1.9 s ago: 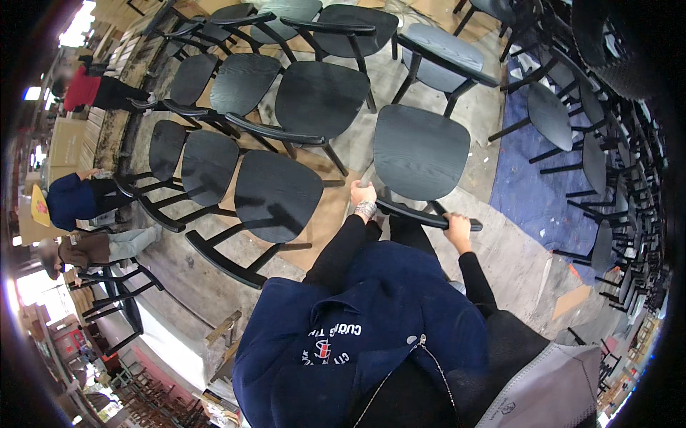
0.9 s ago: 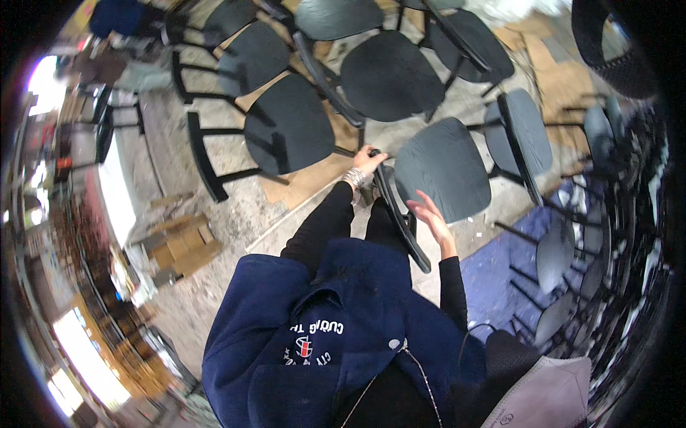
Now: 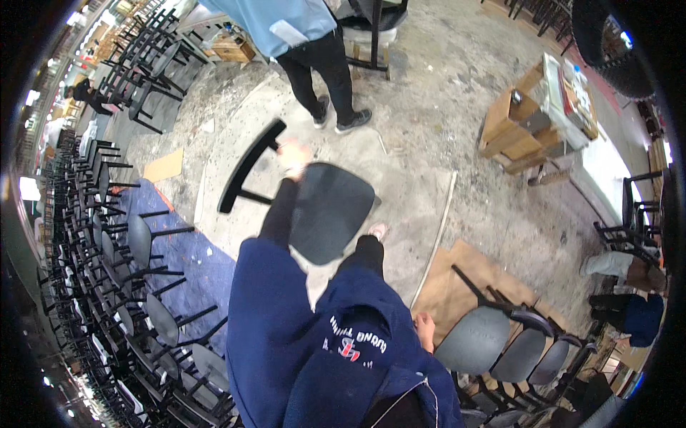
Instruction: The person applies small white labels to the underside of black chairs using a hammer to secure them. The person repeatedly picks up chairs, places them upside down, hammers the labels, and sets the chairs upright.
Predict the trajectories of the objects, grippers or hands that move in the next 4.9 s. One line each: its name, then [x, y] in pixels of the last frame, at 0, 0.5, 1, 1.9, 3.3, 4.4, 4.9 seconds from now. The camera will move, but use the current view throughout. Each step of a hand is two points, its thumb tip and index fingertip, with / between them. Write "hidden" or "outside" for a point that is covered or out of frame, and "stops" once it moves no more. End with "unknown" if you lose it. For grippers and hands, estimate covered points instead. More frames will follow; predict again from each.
black wooden chair: [319, 205] [317, 208] [337, 212] [409, 205] [567, 179] [615, 184] [629, 179]
left hand: [313, 147]/[302, 142] [253, 185]/[240, 181] [270, 200]/[263, 190] [386, 159]/[384, 169] [627, 240]/[623, 239] [654, 207]/[653, 216] [645, 211]/[644, 209]
right hand: [421, 317]/[422, 317] [442, 258]/[445, 258] [284, 179]/[290, 187] [483, 174]/[461, 182] [606, 308]/[601, 290] [618, 280]/[618, 269] [597, 248]/[592, 249]

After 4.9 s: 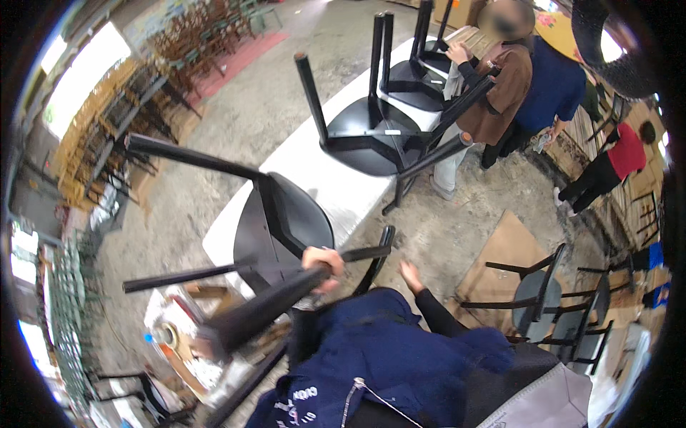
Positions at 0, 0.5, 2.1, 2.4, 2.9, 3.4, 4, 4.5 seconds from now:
black wooden chair: [283, 238] [273, 263] [275, 256] [276, 256] [275, 257] [279, 259] [291, 240] [288, 237]
left hand: [340, 283]/[335, 275] [351, 275]/[349, 265] [244, 283]/[232, 259] [264, 262]/[247, 244] [202, 249]/[209, 245] [289, 358]/[265, 334] [330, 328]/[316, 322] [333, 323]/[319, 315]
right hand: [400, 260]/[399, 264] [397, 284]/[399, 282] [355, 272]/[358, 266] [355, 273]/[358, 266] [354, 273]/[355, 266] [346, 262]/[351, 260] [405, 217]/[407, 211] [407, 202]/[409, 195]

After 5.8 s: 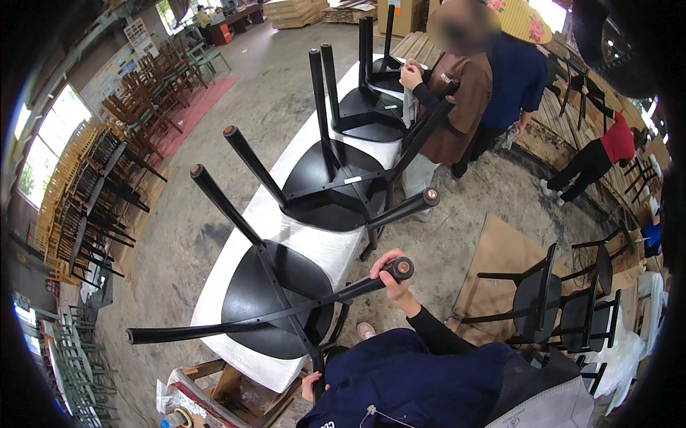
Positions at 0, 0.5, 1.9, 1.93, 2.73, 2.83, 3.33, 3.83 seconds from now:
left hand: [330, 382]/[317, 377] [311, 382]/[303, 377] [230, 426]/[226, 426] [229, 426]/[225, 426] outside outside outside [278, 377]/[280, 371]
right hand: [379, 271]/[384, 261] [359, 263]/[362, 257] [361, 368]/[365, 365] [357, 370]/[361, 369] [263, 382]/[262, 370] [266, 379]/[266, 367] [266, 393]/[265, 383] [274, 379]/[274, 374]

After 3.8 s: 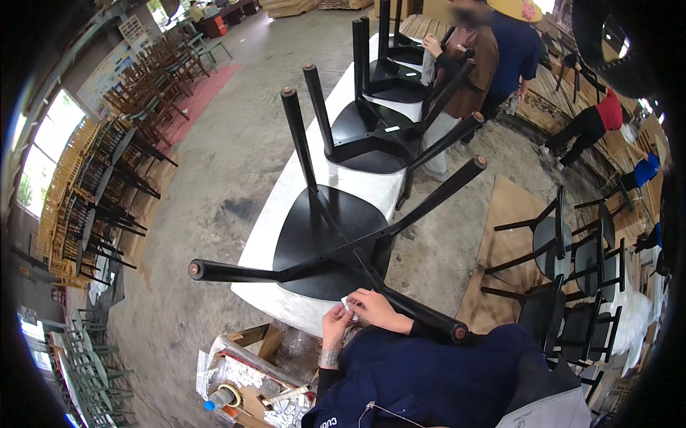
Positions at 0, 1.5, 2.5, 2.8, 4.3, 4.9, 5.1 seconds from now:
small white label: [346, 306] [331, 304] [336, 308] [334, 318] stops
left hand: [350, 309]/[350, 303] [327, 308]/[330, 305] [272, 358]/[276, 352] [262, 390]/[254, 391] [275, 386]/[271, 388] [272, 389]/[271, 391] [274, 389]/[273, 393]
right hand: [351, 307]/[350, 302] [339, 302]/[334, 298] [342, 306]/[339, 304] stops

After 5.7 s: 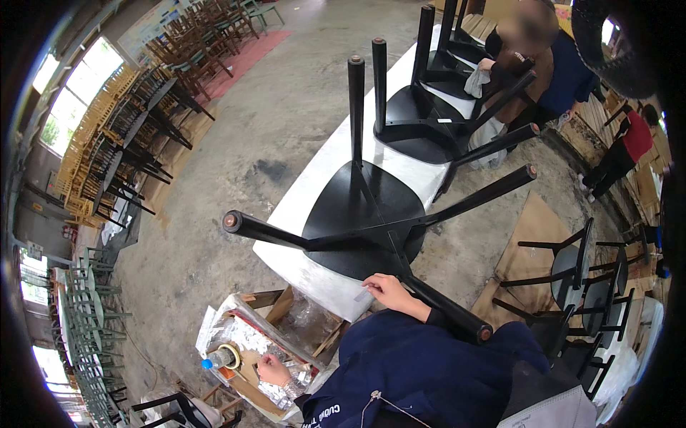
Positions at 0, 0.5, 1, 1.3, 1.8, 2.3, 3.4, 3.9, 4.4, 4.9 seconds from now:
small white label: [361, 293] [366, 289] [369, 284] [369, 285] [369, 283] [372, 273] [368, 279] [367, 276] stops
left hand: [269, 356]/[269, 358] [364, 295]/[363, 293] [361, 287]/[367, 286] [362, 287]/[368, 285] [362, 282]/[366, 283] [364, 280]/[368, 279] [364, 284]/[364, 282] [355, 275]/[355, 275] [354, 275]/[349, 273] [352, 271]/[352, 271]
right hand: [370, 290]/[365, 285] [370, 288]/[365, 283] [371, 289]/[369, 286] [371, 287]/[369, 283] [371, 281]/[370, 278] [375, 279]/[376, 277] [376, 277]/[378, 275] [377, 271]/[377, 267] stops

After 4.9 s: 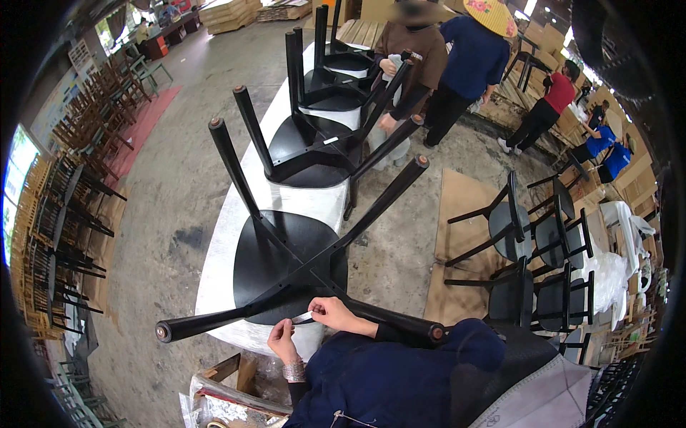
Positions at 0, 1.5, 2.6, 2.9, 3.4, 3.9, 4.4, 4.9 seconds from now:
small white label: [301, 318] [305, 318] [300, 314] [289, 315] [288, 326] [267, 406] [278, 415] [287, 422]
hammer with pale handle: outside outside outside outside outside outside outside [254, 423]
left hand: [287, 321]/[287, 320] [294, 319]/[293, 316] [289, 318]/[289, 314] [275, 320]/[272, 315] [276, 331]/[268, 327] [263, 416]/[258, 414] outside [287, 427]/[284, 425]
right hand: [312, 314]/[312, 311] [315, 314]/[315, 313] [311, 309]/[311, 307] [307, 316]/[306, 311] [306, 324]/[301, 320] [264, 387]/[260, 386] outside/[277, 426] [277, 419]/[270, 411]

